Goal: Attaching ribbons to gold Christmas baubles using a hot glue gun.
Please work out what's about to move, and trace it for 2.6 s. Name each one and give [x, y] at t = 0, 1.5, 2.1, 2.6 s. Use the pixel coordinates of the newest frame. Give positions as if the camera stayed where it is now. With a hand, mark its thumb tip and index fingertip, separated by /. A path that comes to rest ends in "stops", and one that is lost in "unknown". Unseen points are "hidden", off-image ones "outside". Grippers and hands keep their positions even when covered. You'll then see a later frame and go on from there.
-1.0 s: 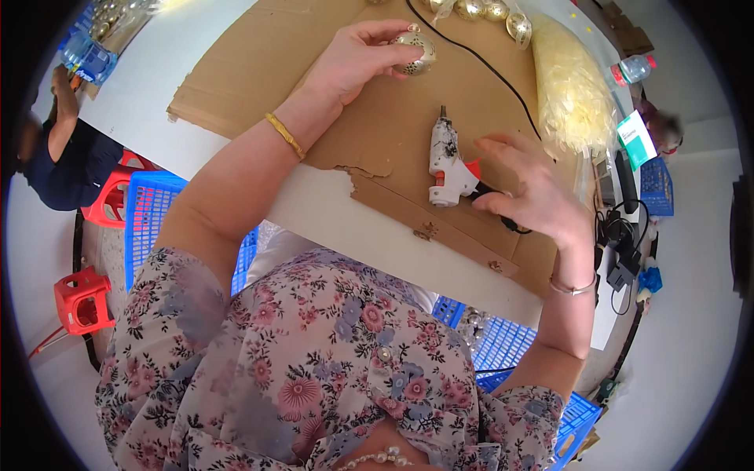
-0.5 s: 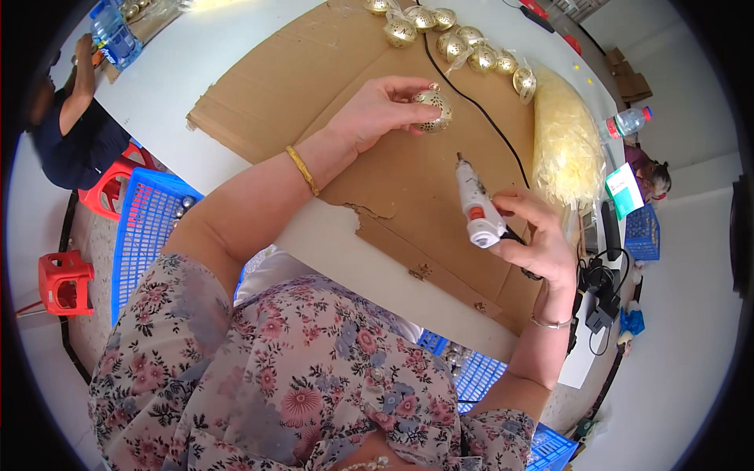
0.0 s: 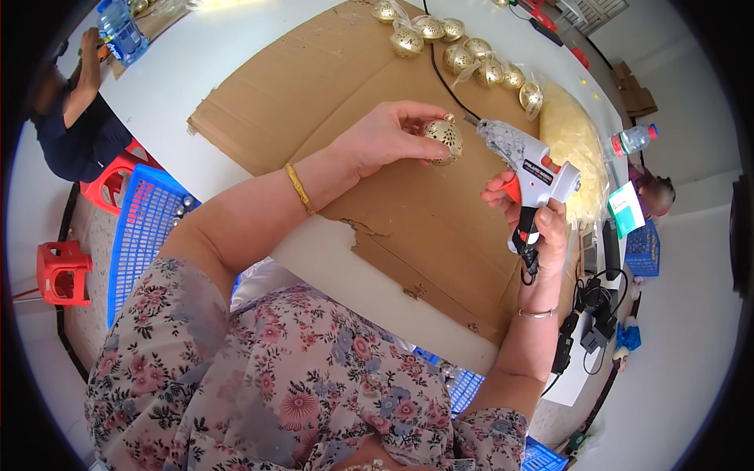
white hot glue gun: [531, 172] [512, 166] stops
right hand: [545, 210]/[511, 164] [527, 210]/[509, 157] stops

